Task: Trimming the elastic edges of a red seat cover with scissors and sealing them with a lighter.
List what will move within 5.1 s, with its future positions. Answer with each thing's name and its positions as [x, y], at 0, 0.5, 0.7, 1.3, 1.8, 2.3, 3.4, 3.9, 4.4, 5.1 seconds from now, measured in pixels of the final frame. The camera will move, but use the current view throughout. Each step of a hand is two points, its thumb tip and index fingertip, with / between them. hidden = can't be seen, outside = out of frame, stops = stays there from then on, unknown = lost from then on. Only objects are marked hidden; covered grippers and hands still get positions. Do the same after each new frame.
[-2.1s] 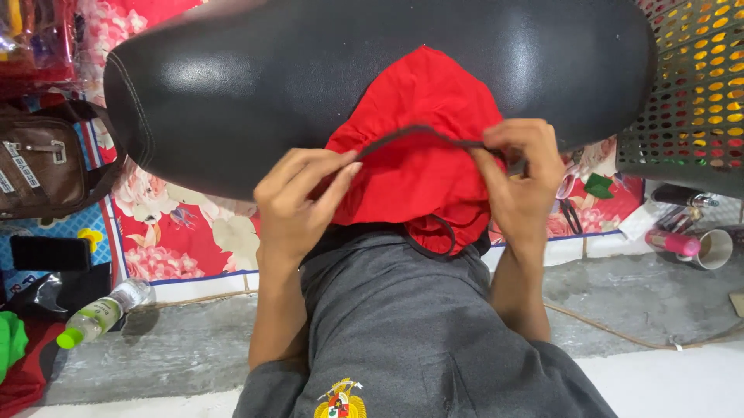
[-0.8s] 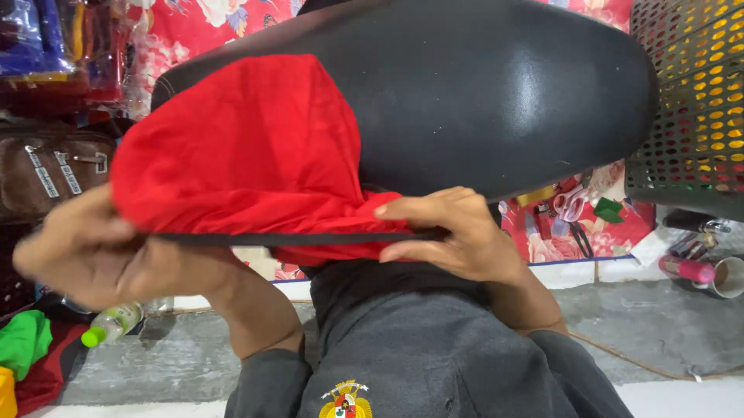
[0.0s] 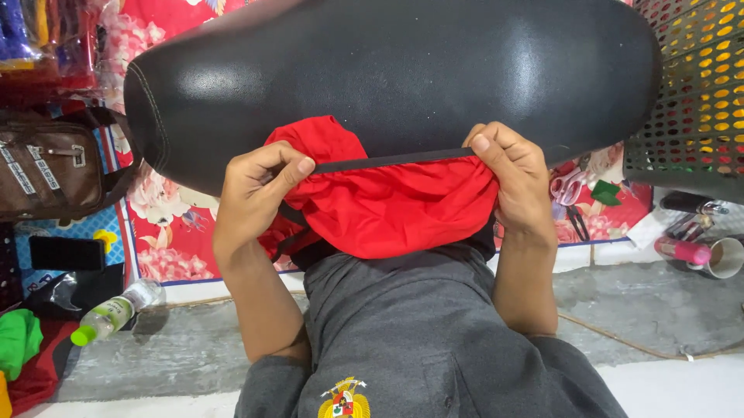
red seat cover with black elastic edge: [372, 197] [375, 196] [380, 193] [368, 194] [356, 191] [355, 191] [348, 193] stops
left hand: [309, 158]/[312, 178] [323, 166]/[323, 176] [343, 174]/[344, 172] [396, 179]/[404, 177] [400, 191]/[405, 180] [395, 186]/[396, 187] [392, 183]/[393, 181] [386, 180]/[387, 183] [389, 180]/[389, 175] [389, 174]/[386, 172]
right hand: [479, 135]/[474, 164] [482, 135]/[477, 163] [484, 131]/[473, 150] [421, 185]/[419, 199] [423, 183]/[411, 186] [416, 183]/[405, 182] [410, 183]/[402, 179] [406, 182]/[400, 179] [409, 178]/[403, 174] [398, 180]/[394, 171]

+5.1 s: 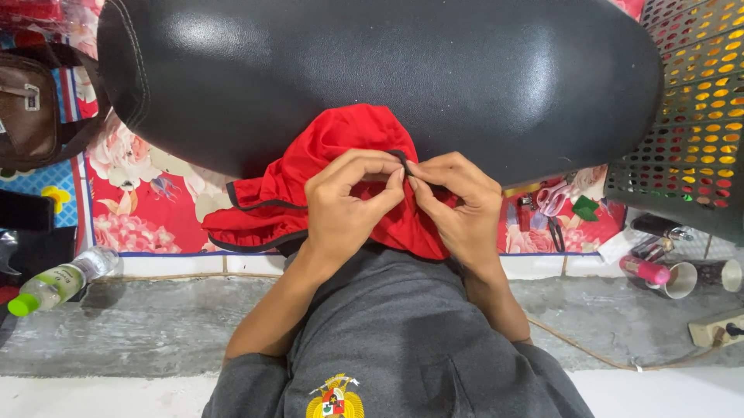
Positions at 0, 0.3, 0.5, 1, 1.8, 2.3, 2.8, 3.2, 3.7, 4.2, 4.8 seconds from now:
right hand: [409, 174]/[407, 165] [410, 174]/[410, 164] [411, 176]/[410, 166] [412, 174]/[412, 162] [408, 175]/[408, 165] [414, 171]/[410, 161] [415, 165]/[413, 163] stops

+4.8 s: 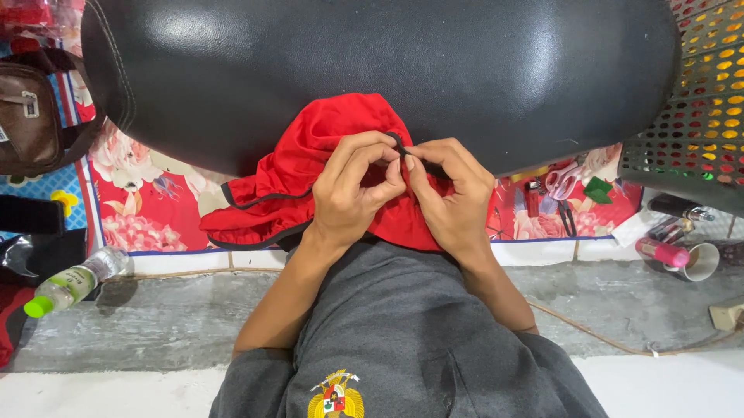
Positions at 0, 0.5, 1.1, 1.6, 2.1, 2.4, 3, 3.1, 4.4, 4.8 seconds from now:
red seat cover with black elastic edge: [355, 173] [353, 172] [354, 172] [357, 175] [371, 185] [366, 190] [375, 181] [374, 179] [364, 176] [364, 177]
pink-handled scissors: [567, 176] [567, 176] [567, 176] [567, 176] [567, 176] [576, 178] [585, 206] [592, 218] [437, 240] [433, 235]
left hand: [393, 153]/[395, 153] [394, 150]/[394, 150] [395, 151]/[395, 153] [394, 149]/[394, 150] [391, 148]/[394, 148] [394, 146]/[390, 144] [395, 146]/[396, 144] [394, 145]/[395, 143] [389, 141]/[388, 134] [388, 142]/[386, 136]
right hand: [412, 153]/[408, 149] [415, 151]/[407, 143] [417, 151]/[410, 143] [429, 167]/[433, 148] [608, 220]/[594, 210] [560, 202]/[551, 198] [582, 212]/[577, 216] [600, 235]/[593, 241] [447, 283]/[449, 272] [438, 276]/[444, 266]

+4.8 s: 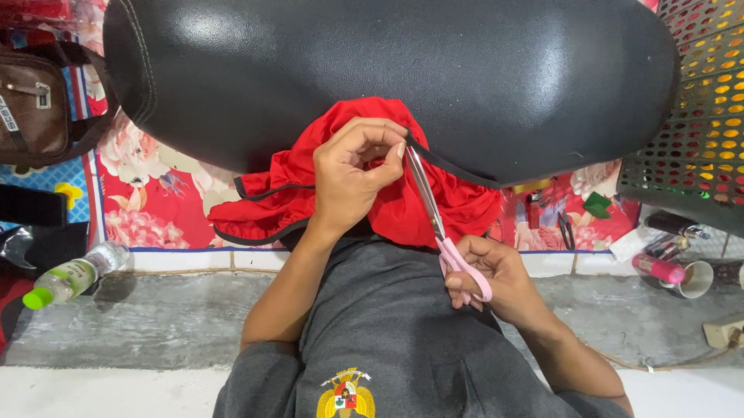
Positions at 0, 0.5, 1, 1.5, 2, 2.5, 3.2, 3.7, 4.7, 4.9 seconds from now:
red seat cover with black elastic edge: [372, 181] [371, 180] [371, 180] [371, 181] [371, 181] [381, 188] [381, 188] [381, 188] [381, 188] [389, 189]
pink-handled scissors: [443, 238] [436, 236] [431, 234] [429, 234] [441, 232] [645, 211] [652, 228] [687, 209] [613, 199] [613, 199]
left hand: [402, 147]/[400, 141] [404, 147]/[399, 142] [400, 147]/[397, 141] [401, 147]/[399, 141] [398, 146]/[396, 142] [204, 133]/[205, 134] [147, 160]/[157, 165] [154, 185]/[156, 195] [403, 151]/[410, 123] [415, 148]/[426, 155]
right hand: [444, 281]/[449, 271] [436, 277]/[446, 267] [432, 273]/[442, 263] [430, 274]/[440, 266] [443, 280]/[452, 263] [622, 242]/[651, 246] [583, 232]/[596, 255] [574, 216]/[585, 226] [545, 210]/[553, 211] [536, 211]/[525, 200]

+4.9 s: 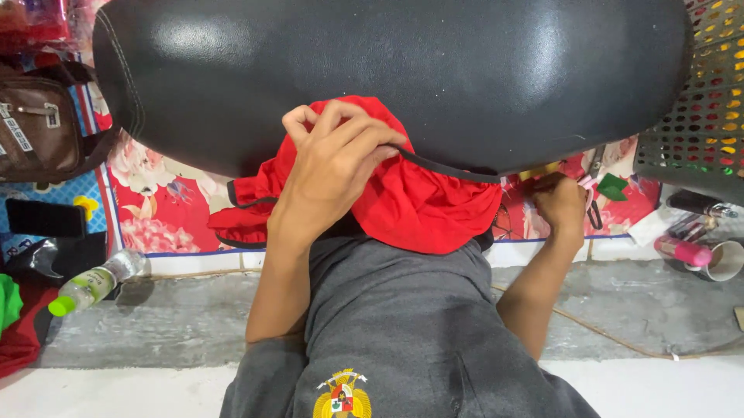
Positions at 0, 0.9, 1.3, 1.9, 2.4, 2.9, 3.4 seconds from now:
red seat cover with black elastic edge: [378, 183] [367, 181] [351, 178] stops
red lighter: [535, 197] [659, 183] [458, 207] [458, 198] [453, 191] [441, 184] [434, 173]
left hand: [391, 141]/[402, 146] [397, 180]/[391, 181] [401, 180]/[392, 182] [407, 186]/[404, 170] [397, 174]/[395, 170] [395, 167]/[399, 162] [399, 171]/[404, 167]
right hand: [543, 196]/[532, 185] [620, 172]/[637, 156] [403, 192]/[416, 174] [413, 179]/[418, 176] [393, 195]/[410, 195] [434, 190]/[450, 169] [446, 163]/[411, 168]

